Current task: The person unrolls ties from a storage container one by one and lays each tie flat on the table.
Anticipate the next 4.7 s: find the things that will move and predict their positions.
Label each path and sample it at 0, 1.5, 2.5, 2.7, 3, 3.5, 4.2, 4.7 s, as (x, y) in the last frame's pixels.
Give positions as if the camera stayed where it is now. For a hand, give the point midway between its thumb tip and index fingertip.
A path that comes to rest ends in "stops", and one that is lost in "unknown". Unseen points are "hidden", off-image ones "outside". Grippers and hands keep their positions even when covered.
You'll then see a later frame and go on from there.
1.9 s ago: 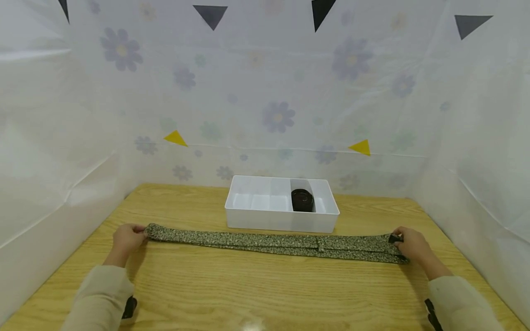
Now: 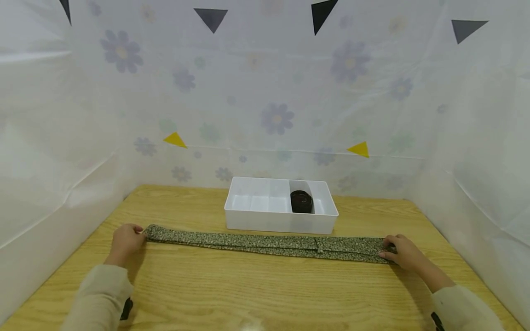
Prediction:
left hand: (144, 233) (189, 210) (228, 208) (234, 208) (243, 210) (258, 212) (271, 213) (271, 216)
right hand: (384, 251) (361, 214) (343, 207) (339, 205) (334, 205) (326, 204) (313, 200) (306, 198)

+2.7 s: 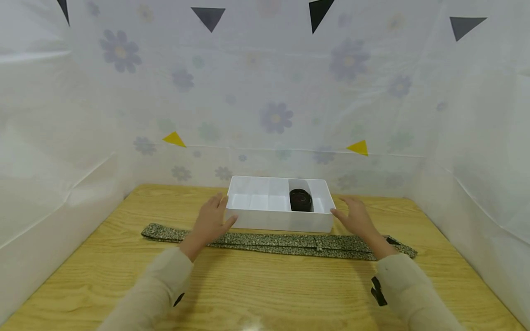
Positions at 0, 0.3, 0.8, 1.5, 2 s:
left hand: (234, 207) (243, 209) (257, 211) (270, 212) (270, 215)
right hand: (338, 204) (333, 203) (325, 202) (312, 199) (305, 197)

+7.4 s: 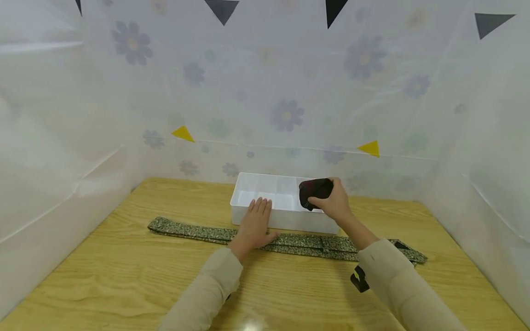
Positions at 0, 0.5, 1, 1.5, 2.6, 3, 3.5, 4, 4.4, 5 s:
dark maroon patterned tie: hidden (316, 200) (314, 213) (311, 225) (299, 244) (298, 256) (297, 267) (294, 278) (298, 277) (305, 279)

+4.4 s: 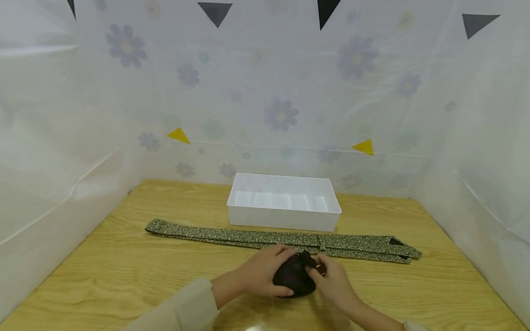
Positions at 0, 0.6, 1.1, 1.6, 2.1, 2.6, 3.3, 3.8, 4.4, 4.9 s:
dark maroon patterned tie: (296, 274) (302, 276) (305, 278) (306, 280) (302, 280) (293, 281) (295, 280) (292, 280) (288, 278) (284, 279)
left hand: (299, 271) (300, 275) (299, 276) (297, 278) (295, 278) (294, 280) (294, 276) (286, 268) (274, 267) (265, 266)
right hand: (309, 269) (318, 266) (325, 272) (336, 269) (314, 272) (303, 282) stops

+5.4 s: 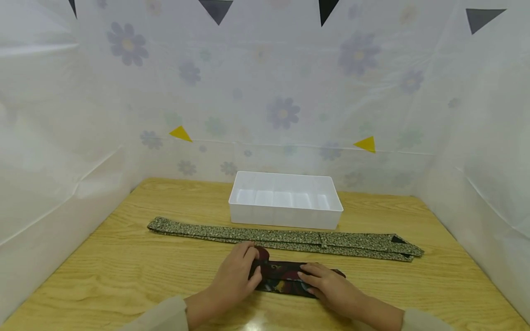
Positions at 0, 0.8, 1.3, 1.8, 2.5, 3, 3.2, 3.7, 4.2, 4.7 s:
dark maroon patterned tie: (284, 277) (282, 276) (281, 276) (279, 276) (277, 276) (274, 276) (273, 276) (272, 275) (269, 275) (266, 275)
left hand: (261, 264) (260, 264) (258, 262) (253, 265) (250, 263) (244, 262) (243, 262) (238, 260) (230, 257) (228, 259)

